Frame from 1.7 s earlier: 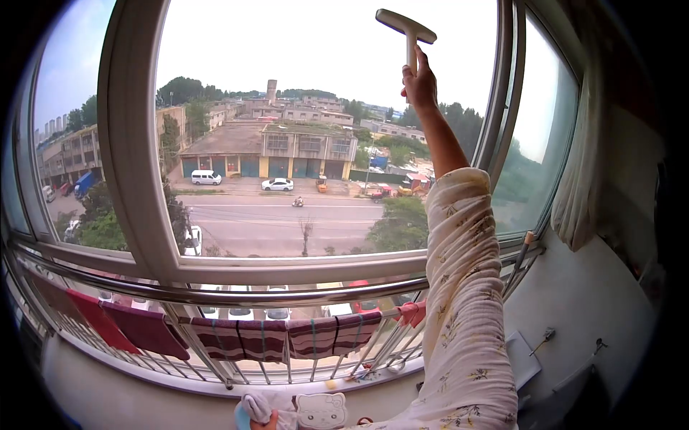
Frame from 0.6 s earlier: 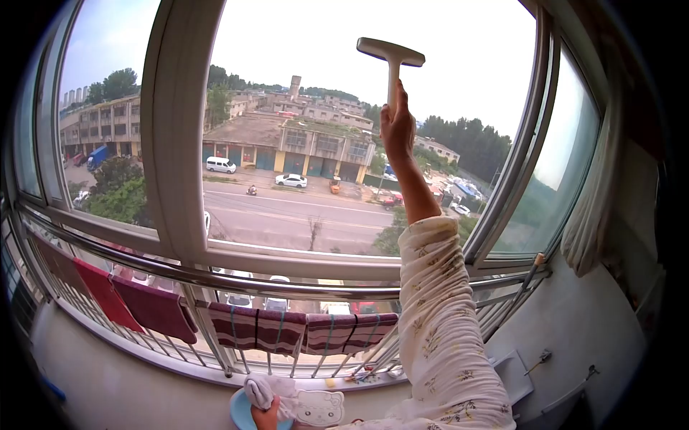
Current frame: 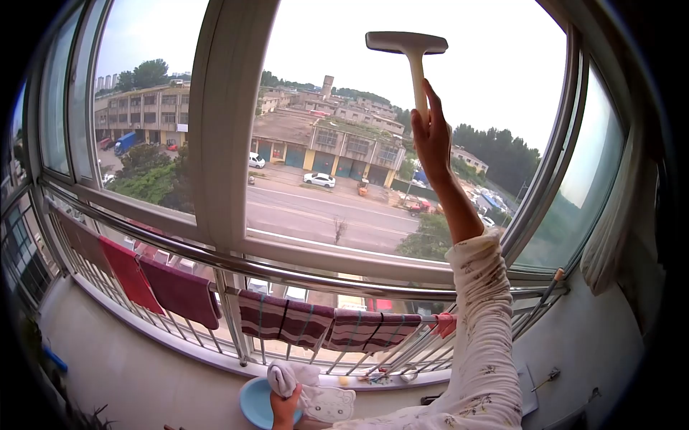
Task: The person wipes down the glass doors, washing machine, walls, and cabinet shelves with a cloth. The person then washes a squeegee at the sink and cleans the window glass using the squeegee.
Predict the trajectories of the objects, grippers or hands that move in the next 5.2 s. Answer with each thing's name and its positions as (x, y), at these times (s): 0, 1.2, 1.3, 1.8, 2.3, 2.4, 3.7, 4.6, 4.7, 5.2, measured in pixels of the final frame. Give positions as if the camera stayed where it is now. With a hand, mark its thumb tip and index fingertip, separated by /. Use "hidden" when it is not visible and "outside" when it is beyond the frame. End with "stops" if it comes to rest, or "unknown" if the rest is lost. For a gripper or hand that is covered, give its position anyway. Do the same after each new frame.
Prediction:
white squeegee: (415, 59) (376, 114) (387, 47) (314, 42) (285, 212) (297, 162) (331, 229) (501, 263) (504, 263) (583, 111)
white cloth: (290, 378) (294, 404) (287, 398) (198, 361) (198, 361) (198, 361) (283, 365) (374, 369) (375, 369) hidden
left hand: (299, 386)/(288, 379) (300, 407)/(289, 401) (291, 402)/(281, 396) (203, 362)/(197, 354) (199, 363)/(194, 351) (199, 364)/(194, 353) (286, 366)/(278, 358) (376, 370)/(367, 364) (378, 372)/(369, 365) unknown
right hand: (413, 113)/(426, 85) (377, 171)/(386, 141) (386, 96)/(395, 70) (309, 83)/(322, 58) (291, 253)/(293, 229) (296, 217)/(299, 190) (368, 246)/(350, 235) (520, 279)/(514, 268) (524, 279)/(519, 268) (576, 124)/(578, 119)

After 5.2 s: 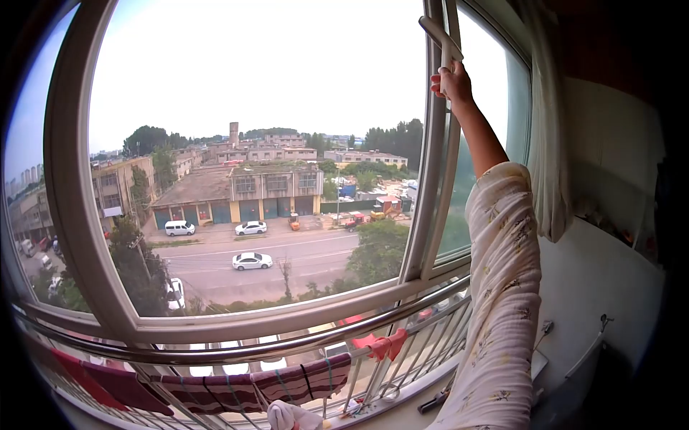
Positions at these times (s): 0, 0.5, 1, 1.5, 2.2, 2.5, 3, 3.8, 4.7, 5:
white squeegee: (446, 49) (378, 21) outside (131, 106) (210, 288) (350, 332) (521, 384) (540, 373) (528, 359) (525, 362)
white cloth: hidden hidden hidden hidden outside outside outside (522, 339) (541, 316) (541, 315)
right hand: (441, 69)/(444, 63) (355, 17)/(359, 25) (168, 25)/(197, 4) (148, 162)/(145, 125) (236, 333)/(228, 311) (362, 374)/(355, 361) (521, 409)/(515, 405) (536, 383)/(534, 385) (529, 368)/(527, 369) (526, 371)/(524, 372)

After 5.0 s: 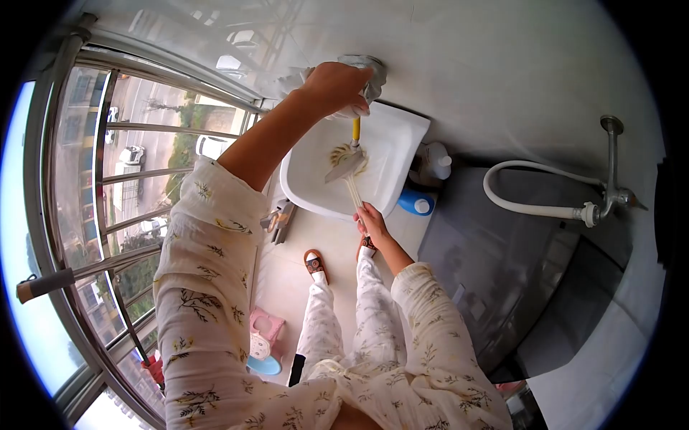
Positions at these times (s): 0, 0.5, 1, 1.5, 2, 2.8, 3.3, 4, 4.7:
white squeegee: (349, 175) (343, 176) (354, 164) (366, 168) (344, 179) (369, 161) (387, 190) (367, 173) (207, 355)
white cloth: (296, 84) (306, 97) (307, 95) (306, 97) (307, 97) (301, 102) (289, 267) (305, 335) (278, 424)
left hand: (362, 105)/(365, 76) (383, 102)/(362, 85) (383, 102)/(362, 85) (381, 101)/(361, 89) (384, 100)/(360, 87) (363, 98)/(353, 76) (292, 255)/(278, 238) (301, 325)/(294, 317) (267, 421)/(264, 415)
right hand: (358, 208)/(354, 206) (352, 209)/(349, 202) (358, 200)/(355, 193) (370, 203)/(365, 199) (359, 209)/(354, 208) (380, 200)/(374, 192) (398, 194)/(396, 186) (393, 183)/(387, 172) (245, 374)/(238, 360)

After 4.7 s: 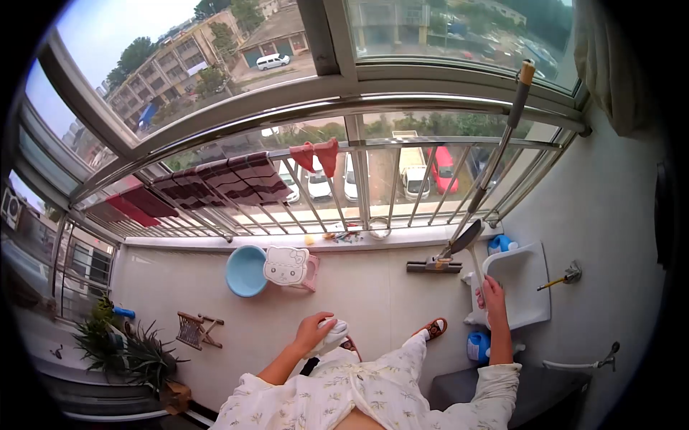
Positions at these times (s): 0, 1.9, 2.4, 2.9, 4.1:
white squeegee: (469, 245) outside hidden outside outside
white cloth: (331, 336) hidden (194, 214) (208, 231) (183, 245)
left hand: (334, 322)/(331, 315) (176, 222)/(181, 224) (188, 207)/(193, 211) (201, 212)/(205, 213) (180, 226)/(185, 228)
right hand: (484, 283)/(482, 274) outside unknown

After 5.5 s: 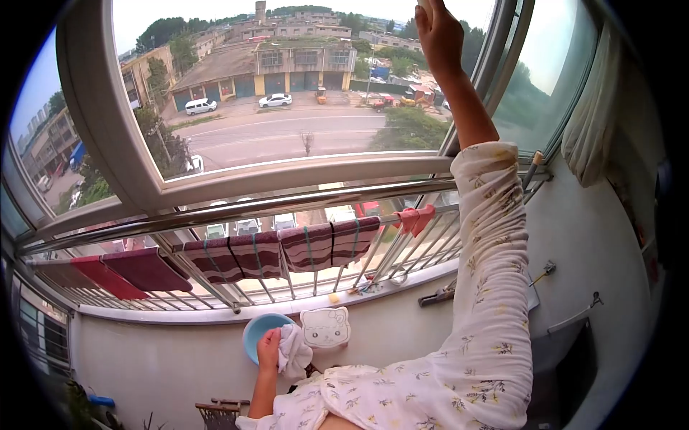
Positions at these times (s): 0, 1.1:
white squeegee: (423, 3) (360, 112)
white cloth: (293, 350) (299, 371)
left hand: (277, 331)/(283, 330) (286, 351)/(291, 350)
right hand: (421, 7)/outside (366, 180)/(373, 155)

